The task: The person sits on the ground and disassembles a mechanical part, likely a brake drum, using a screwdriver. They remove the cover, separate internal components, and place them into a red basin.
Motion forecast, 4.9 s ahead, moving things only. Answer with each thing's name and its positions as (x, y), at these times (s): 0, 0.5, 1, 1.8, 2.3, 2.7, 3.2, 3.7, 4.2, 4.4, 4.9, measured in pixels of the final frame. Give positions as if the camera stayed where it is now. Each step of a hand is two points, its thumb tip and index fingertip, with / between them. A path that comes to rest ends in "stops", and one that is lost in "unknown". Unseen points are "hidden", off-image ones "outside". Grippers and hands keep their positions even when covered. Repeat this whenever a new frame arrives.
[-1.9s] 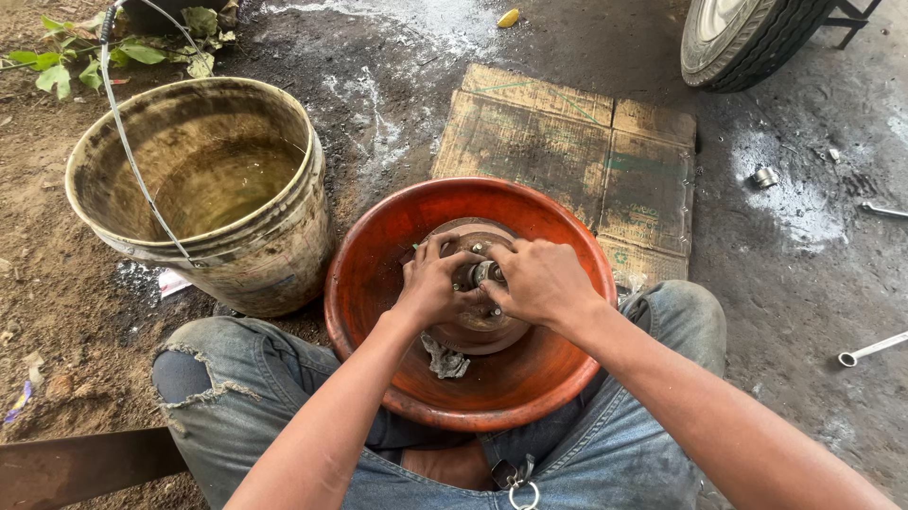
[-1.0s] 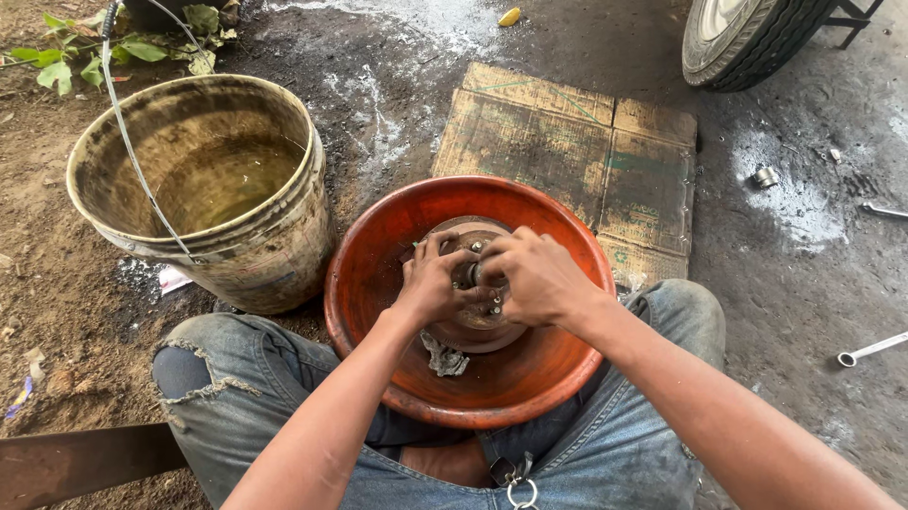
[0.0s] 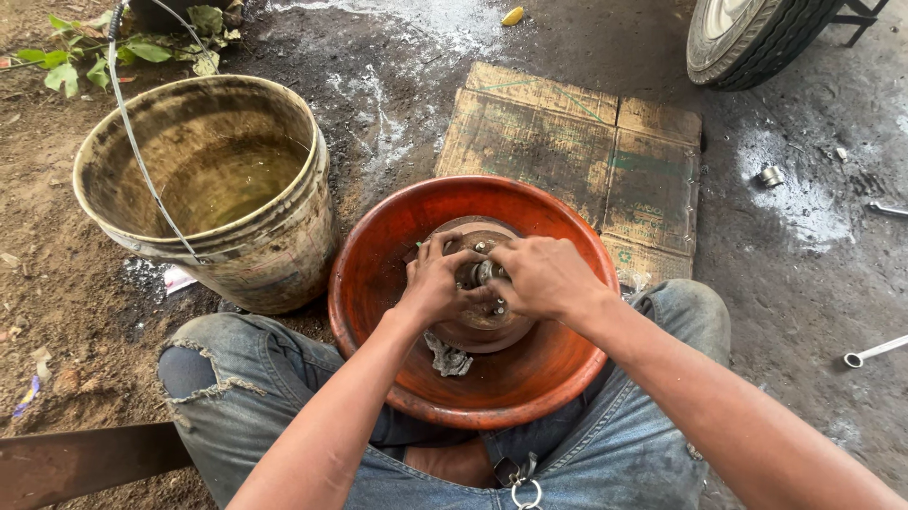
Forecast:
right hand: (495, 285)/(501, 265) (506, 300)/(483, 280) (500, 294)/(520, 263) (501, 292)/(474, 263) (479, 303)/(474, 242) (489, 290)/(496, 239) (500, 293)/(453, 260) (494, 295)/(475, 223) (502, 300)/(453, 258) (493, 288)/(490, 227) (482, 305)/(455, 274)

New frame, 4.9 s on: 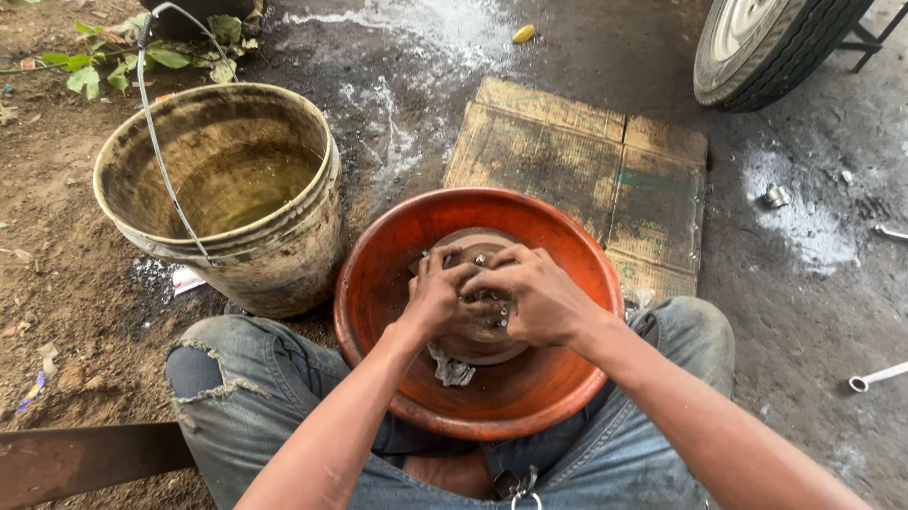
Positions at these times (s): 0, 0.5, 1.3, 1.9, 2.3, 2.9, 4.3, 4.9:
right hand: (485, 316)/(459, 285) (502, 308)/(501, 256) (515, 315)/(471, 305) (503, 308)/(473, 279) (506, 309)/(462, 286) (504, 309)/(486, 276) (496, 323)/(474, 305) (500, 305)/(511, 265)

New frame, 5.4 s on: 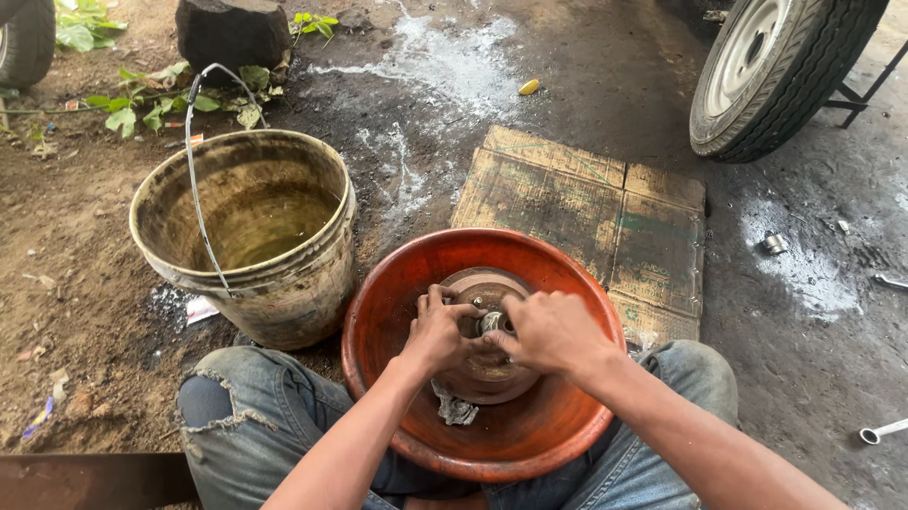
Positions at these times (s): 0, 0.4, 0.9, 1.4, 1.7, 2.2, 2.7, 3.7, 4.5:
silver axle nut: (498, 324) (497, 325) (504, 324) (517, 337) (528, 352) (547, 379) stops
left hand: (493, 348)/(477, 317) (489, 349)/(480, 315) (492, 345)/(495, 301) (496, 352)/(488, 296) (488, 362)/(483, 296) (477, 362)/(475, 296) (474, 364)/(469, 299) stops
right hand: (504, 345)/(526, 324) (492, 343)/(511, 306) (492, 344)/(475, 311) (530, 347)/(500, 334) (500, 359)/(499, 305) (490, 339)/(506, 324) (490, 348)/(500, 326) (483, 342)/(507, 326) (483, 350)/(500, 316)

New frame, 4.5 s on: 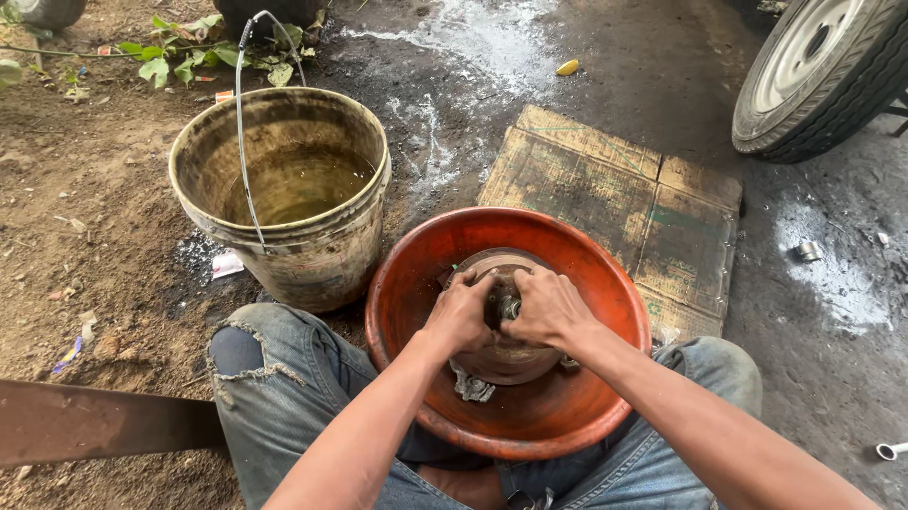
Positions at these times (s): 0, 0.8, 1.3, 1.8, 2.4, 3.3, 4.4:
black brake backing plate: hidden hidden hidden hidden hidden (501, 273) (521, 292)
steel axle shaft: (511, 307) (511, 307) (511, 307) (511, 307) (514, 298) (520, 238) hidden
metal spacer sleeve: (511, 307) (580, 240) (579, 284) hidden hidden hidden hidden
left hand: (493, 340)/(494, 275) (484, 334)/(483, 274) (489, 330)/(482, 267) (496, 335)/(486, 277) (476, 249)/(473, 272) (455, 237)/(471, 248) (491, 255)/(471, 241)
right hand: (507, 323)/(527, 292) (559, 264)/(573, 240) (631, 229)/(665, 210) (533, 282)/(555, 268) (536, 283)/(539, 280) (516, 335)/(524, 297) (508, 264)/(530, 260)

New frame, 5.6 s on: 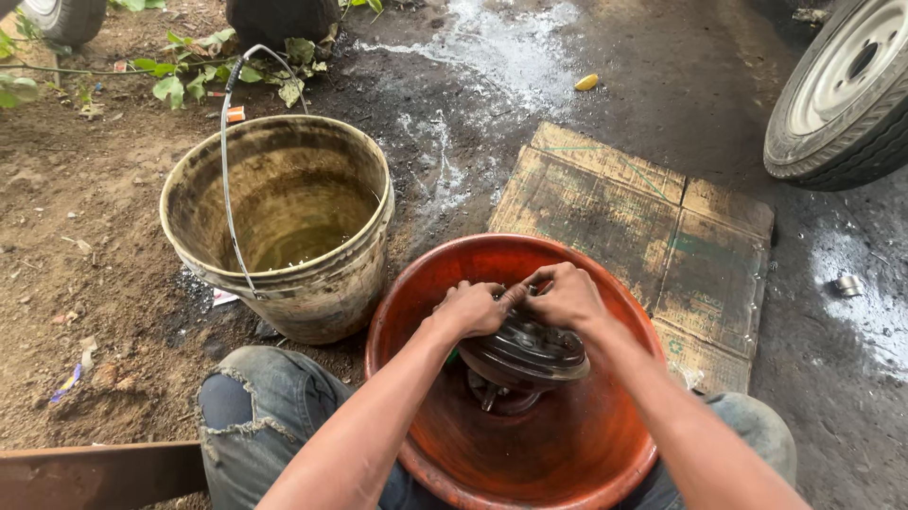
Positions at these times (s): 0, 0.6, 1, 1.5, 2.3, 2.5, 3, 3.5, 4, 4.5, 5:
rusty brake drum: (521, 361) (520, 356) (518, 356) (517, 357) (523, 363) (524, 345) (512, 372) (511, 379) (512, 380) (512, 383) (512, 390)
black brake backing plate: (526, 340) (526, 335) (524, 335) (524, 335) (527, 328) (528, 310) (514, 348) (513, 355) (513, 356) (513, 364) (512, 371)
steel axle shaft: hidden hidden hidden hidden (539, 293) (539, 275) (523, 320) (527, 323) (522, 327) (534, 349) (527, 365)
left hand: (524, 292)/(500, 286) (506, 266)/(497, 286) (512, 267)/(500, 295) (507, 269)/(489, 287) (474, 300)/(472, 308) (477, 277)/(474, 283) (475, 327)/(462, 324) (473, 339)/(446, 316) (475, 341)/(450, 307) (472, 358)/(458, 301) (471, 360)/(471, 303)
right hand: (522, 300)/(524, 289) (512, 292)/(541, 296) (518, 298)/(533, 293) (525, 285)/(547, 289) (574, 305)/(561, 330) (583, 286)/(570, 307) (563, 324)/(567, 337) (524, 321)/(531, 300) (506, 328)/(512, 318) (516, 350)/(518, 338) (517, 373)/(520, 365)

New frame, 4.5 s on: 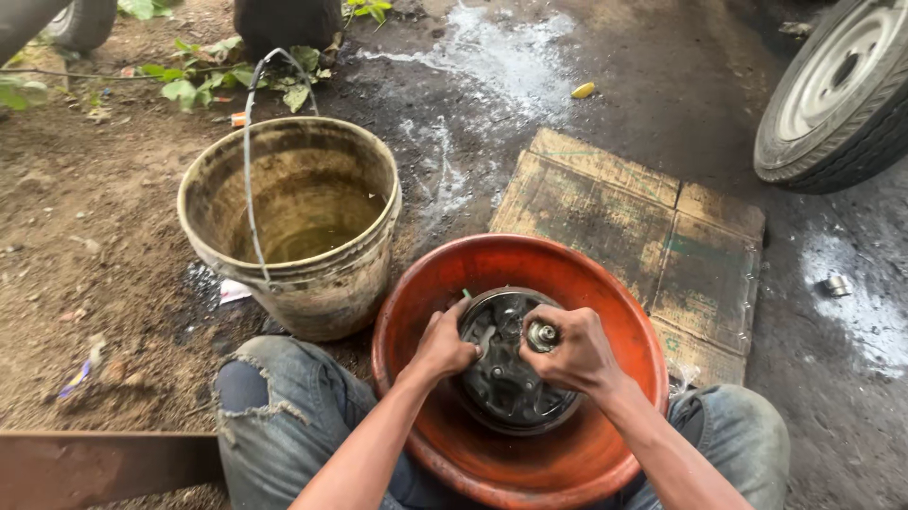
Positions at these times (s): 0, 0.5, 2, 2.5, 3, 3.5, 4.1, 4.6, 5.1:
rusty brake drum: (516, 377) (516, 385) (494, 378) (487, 381) (486, 386) (504, 374) (503, 362) stops
black brake backing plate: (518, 357) (518, 363) (495, 353) (491, 353) (491, 352) (503, 348) stops
steel axle shaft: (543, 334) (537, 350) (542, 343) (540, 350) (582, 324) (535, 305) (549, 308) stops
left hand: (478, 351)/(463, 296) (478, 352)/(477, 298) (478, 329)/(454, 279) (478, 322)/(459, 284) (464, 321)/(456, 280) (473, 318)/(463, 285) (490, 322)/(493, 294) (497, 328)/(499, 321) (506, 322)/(506, 320)
right hand: (524, 338)/(526, 327) (525, 361)/(528, 354) (538, 353)/(542, 353) (547, 353)/(556, 356) (591, 342)/(604, 320) (554, 326)/(551, 309) (541, 376)/(555, 364) (530, 382)/(534, 380) (522, 384)/(530, 383)

